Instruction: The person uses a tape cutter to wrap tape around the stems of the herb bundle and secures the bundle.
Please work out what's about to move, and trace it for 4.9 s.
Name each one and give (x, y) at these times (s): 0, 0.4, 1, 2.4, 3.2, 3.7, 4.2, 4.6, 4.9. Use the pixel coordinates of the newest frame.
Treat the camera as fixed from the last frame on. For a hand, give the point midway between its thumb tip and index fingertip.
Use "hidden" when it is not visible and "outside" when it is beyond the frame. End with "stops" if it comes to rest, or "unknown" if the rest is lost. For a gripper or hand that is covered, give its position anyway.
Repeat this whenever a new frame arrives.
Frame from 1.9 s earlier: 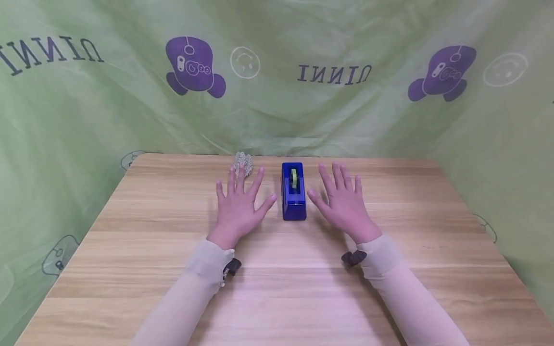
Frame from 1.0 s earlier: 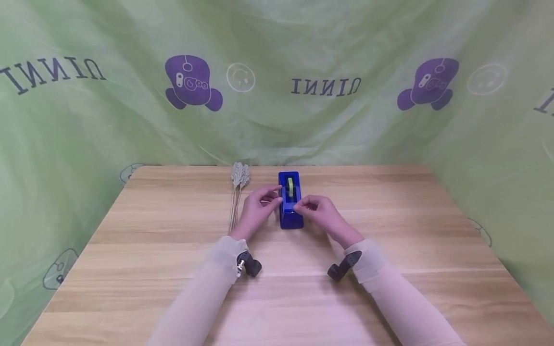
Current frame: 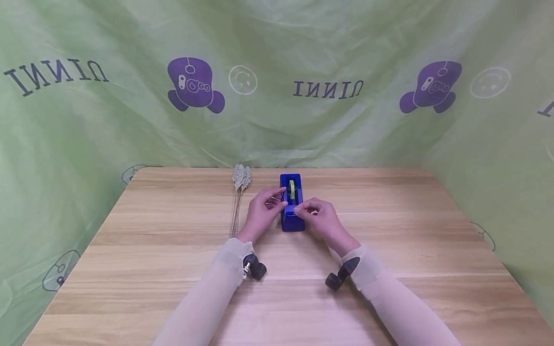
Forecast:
strip of clear tape: hidden hidden (295, 209) (297, 228) (297, 234) (296, 236) (297, 231) stops
left hand: (286, 196) (286, 195) (286, 196) (286, 196) (286, 195) (286, 195) (270, 195) (241, 207) (232, 211)
right hand: (296, 211) (295, 212) (297, 221) (300, 248) (300, 263) (298, 267) (300, 263) stops

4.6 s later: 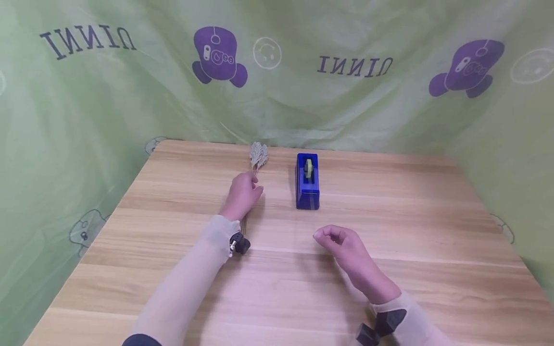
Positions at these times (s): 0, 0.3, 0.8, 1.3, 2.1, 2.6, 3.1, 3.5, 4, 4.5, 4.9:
dried herb bundle with pale flower heads: (254, 171) (252, 174) (252, 176) (253, 176) (255, 163) (257, 183) (254, 212) (267, 222) (288, 219) (311, 216) (327, 217)
left hand: (258, 185) (249, 188) (245, 205) (240, 206) (232, 187) (225, 202) (215, 226) (228, 233) (252, 231) (276, 226) (291, 224)
right hand: (315, 239) (314, 238) (316, 239) (316, 240) (319, 240) (321, 236) (323, 231) (322, 229) (323, 231) (320, 233) (315, 236)

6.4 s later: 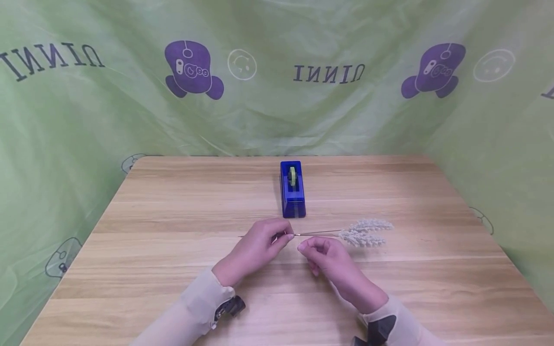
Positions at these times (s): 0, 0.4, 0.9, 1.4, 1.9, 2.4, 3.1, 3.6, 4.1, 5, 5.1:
right hand: (299, 252) (298, 248) (298, 243) (298, 243) (298, 243) (298, 242) (300, 244) (289, 272) (304, 239) stops

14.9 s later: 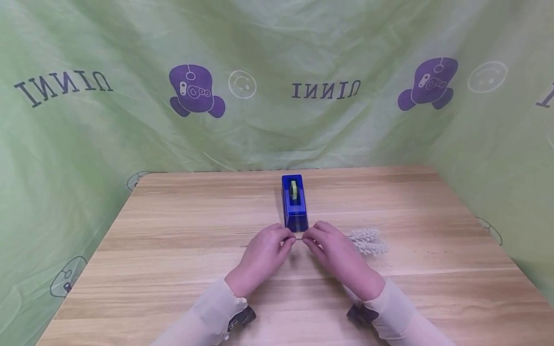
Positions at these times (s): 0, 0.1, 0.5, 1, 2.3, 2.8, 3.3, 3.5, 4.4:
dried herb bundle with pale flower heads: (329, 240) (328, 242) (329, 240) (329, 239) (330, 238) (330, 235) (329, 234) (330, 234) (328, 228)

